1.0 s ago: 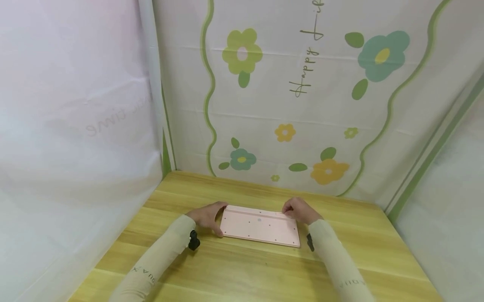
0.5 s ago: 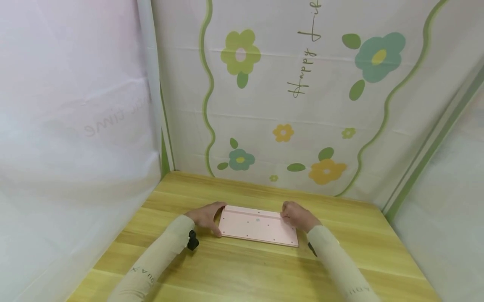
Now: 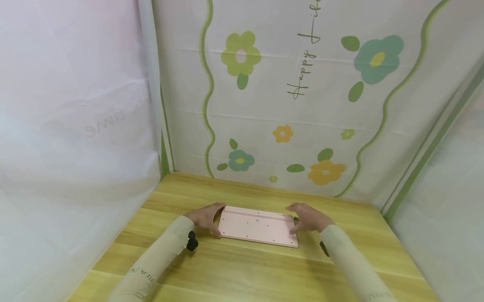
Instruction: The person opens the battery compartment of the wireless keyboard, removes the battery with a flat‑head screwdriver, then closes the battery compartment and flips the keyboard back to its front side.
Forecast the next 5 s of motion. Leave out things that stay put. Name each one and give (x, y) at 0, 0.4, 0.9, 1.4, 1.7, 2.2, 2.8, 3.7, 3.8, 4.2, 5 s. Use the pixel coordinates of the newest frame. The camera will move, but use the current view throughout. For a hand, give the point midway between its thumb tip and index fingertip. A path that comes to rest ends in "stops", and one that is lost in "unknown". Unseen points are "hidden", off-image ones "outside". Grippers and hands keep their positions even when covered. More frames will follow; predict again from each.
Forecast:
pink wireless keyboard: (258, 226) (258, 226) (257, 226) (257, 223) (256, 218) (247, 205) (248, 198) (259, 199) stops
left hand: (223, 222) (223, 222) (224, 222) (225, 217) (223, 208) (224, 182) (242, 166) (258, 166) (260, 166) (261, 168) (250, 218)
right hand: (288, 223) (292, 231) (291, 235) (292, 238) (288, 233) (269, 227) (254, 224) (268, 167) (266, 167) (262, 169) (266, 171)

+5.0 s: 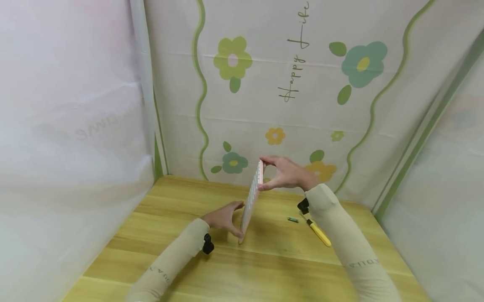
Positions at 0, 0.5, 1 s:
left hand: (244, 219) (242, 226) (219, 212)
right hand: (259, 173) (263, 173) (283, 193)

